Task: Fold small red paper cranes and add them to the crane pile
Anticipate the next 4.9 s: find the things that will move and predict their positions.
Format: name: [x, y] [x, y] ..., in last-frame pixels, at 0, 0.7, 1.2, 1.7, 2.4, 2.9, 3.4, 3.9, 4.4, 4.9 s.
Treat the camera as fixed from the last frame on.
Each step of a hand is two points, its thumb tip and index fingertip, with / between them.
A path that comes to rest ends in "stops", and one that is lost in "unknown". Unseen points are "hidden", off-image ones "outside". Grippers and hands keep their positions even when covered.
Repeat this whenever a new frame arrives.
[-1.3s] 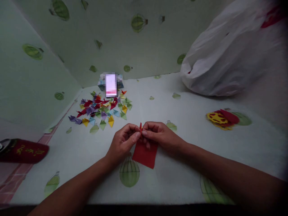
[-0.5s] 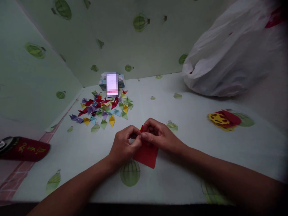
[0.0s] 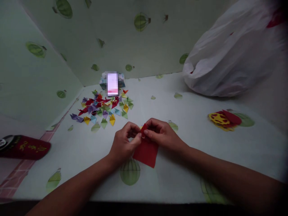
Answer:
small red folded origami paper: [144, 130] [145, 131] [144, 136] [141, 130] [141, 131] [139, 136] [139, 133] [142, 135] [141, 132] [140, 129]
left hand: [141, 134]/[140, 133] [142, 134]/[142, 135] [142, 134]/[142, 140] [140, 128]/[139, 134] [143, 132]/[141, 134] [140, 128]/[139, 137] [141, 130]/[141, 136] [146, 134]/[142, 140] [142, 132]/[141, 137] [141, 129]/[142, 132]
right hand: [144, 132]/[145, 133] [143, 132]/[145, 133] [144, 130]/[147, 137] [143, 130]/[145, 135] [144, 136]/[148, 141] [141, 138]/[147, 144] [141, 133]/[148, 142] [140, 131]/[147, 139] [143, 128]/[147, 138] [142, 132]/[145, 134]

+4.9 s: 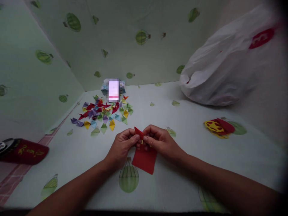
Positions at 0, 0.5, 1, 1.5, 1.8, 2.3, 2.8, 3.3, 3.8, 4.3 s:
right hand: [142, 138]/[145, 139] [142, 140]/[145, 142] [147, 136]/[145, 138] [144, 139]/[141, 137] [144, 139]/[142, 139] [146, 139]/[141, 140] [146, 138]/[144, 141] [148, 137]/[147, 137] [143, 140]/[143, 140] [143, 139]/[146, 141]

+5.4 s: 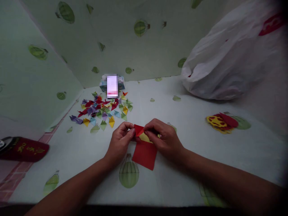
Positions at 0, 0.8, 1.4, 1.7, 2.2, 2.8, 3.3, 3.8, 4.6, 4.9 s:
small red folded origami paper: [139, 131] [137, 132] [137, 133] [138, 132] [137, 136] [138, 135] [138, 133] [141, 135] [143, 140] [142, 140]
left hand: [136, 129]/[135, 130] [136, 128]/[134, 129] [136, 128]/[137, 125] [138, 129]/[140, 129] [137, 129]/[137, 132] [137, 129]/[137, 130] [140, 132]/[140, 131] [139, 131]/[137, 130] [141, 133]/[140, 134] [142, 133]/[140, 134]
right hand: [147, 131]/[145, 134] [146, 136]/[139, 140] [145, 138]/[139, 140] [145, 136]/[139, 138] [141, 140]/[136, 141] [141, 141]/[140, 145] [142, 139]/[141, 143] [143, 130]/[145, 134] [141, 134]/[145, 136] [141, 134]/[145, 137]

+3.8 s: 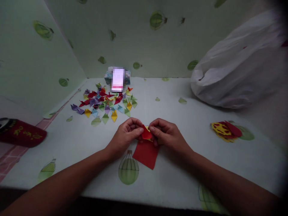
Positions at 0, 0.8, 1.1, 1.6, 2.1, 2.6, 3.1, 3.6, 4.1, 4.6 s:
small red folded origami paper: [146, 133] [147, 138] [147, 138] [146, 139] [146, 139] [147, 140] [147, 140] [147, 139] [149, 141] [147, 138]
left hand: [144, 129]/[142, 127] [147, 130]/[145, 132] [147, 131]/[145, 132] [148, 130]/[144, 132] [148, 131]/[144, 132] [148, 132]/[145, 132] [148, 133]/[145, 133] [148, 133]/[145, 133] [151, 135]/[148, 134] [151, 139]/[148, 135]
right hand: [149, 128]/[150, 132] [146, 132]/[150, 135] [146, 132]/[150, 135] [147, 131]/[149, 135] [146, 131]/[149, 135] [147, 133]/[150, 136] [147, 134]/[149, 137] [147, 133]/[149, 137] [150, 132]/[151, 138] [150, 134]/[152, 140]

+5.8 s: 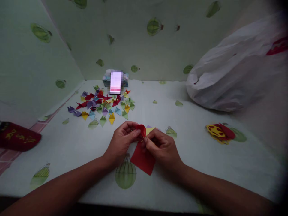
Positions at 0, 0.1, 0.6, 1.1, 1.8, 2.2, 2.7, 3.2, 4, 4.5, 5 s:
small red folded origami paper: [142, 131] [142, 131] [141, 132] [142, 135] [141, 137] [142, 140] [143, 140] [141, 134] [141, 135] [142, 136] [142, 138]
left hand: [142, 129]/[138, 127] [141, 129]/[138, 128] [142, 130]/[142, 127] [145, 134]/[145, 132] [143, 136]/[144, 135] [145, 139]/[145, 139] [145, 138]/[144, 143] [143, 131]/[144, 135] [143, 132]/[143, 134] [143, 133]/[143, 135] [144, 134]/[144, 135]
right hand: [145, 139]/[148, 146] [144, 141]/[147, 147] [142, 137]/[147, 144] [143, 133]/[147, 135] [144, 136]/[146, 136] [146, 136]/[145, 138] [147, 134]/[146, 137] [144, 131]/[146, 135] [143, 133]/[145, 134] [144, 133]/[145, 134] [143, 135]/[146, 135]

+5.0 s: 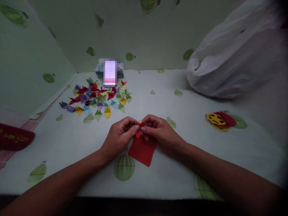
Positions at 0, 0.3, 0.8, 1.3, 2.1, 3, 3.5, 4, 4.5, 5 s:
left hand: [141, 127]/[141, 128] [141, 127]/[139, 129] [141, 124]/[140, 129] [140, 123]/[141, 130] [140, 125]/[139, 131] [141, 126]/[140, 132] [143, 127]/[141, 133] stops
right hand: [139, 128]/[143, 127] [139, 130]/[142, 128] [141, 124]/[143, 129] [141, 124]/[144, 129] [140, 126]/[144, 130] [140, 125]/[145, 131] [142, 127]/[146, 133] [142, 125]/[145, 131] stops

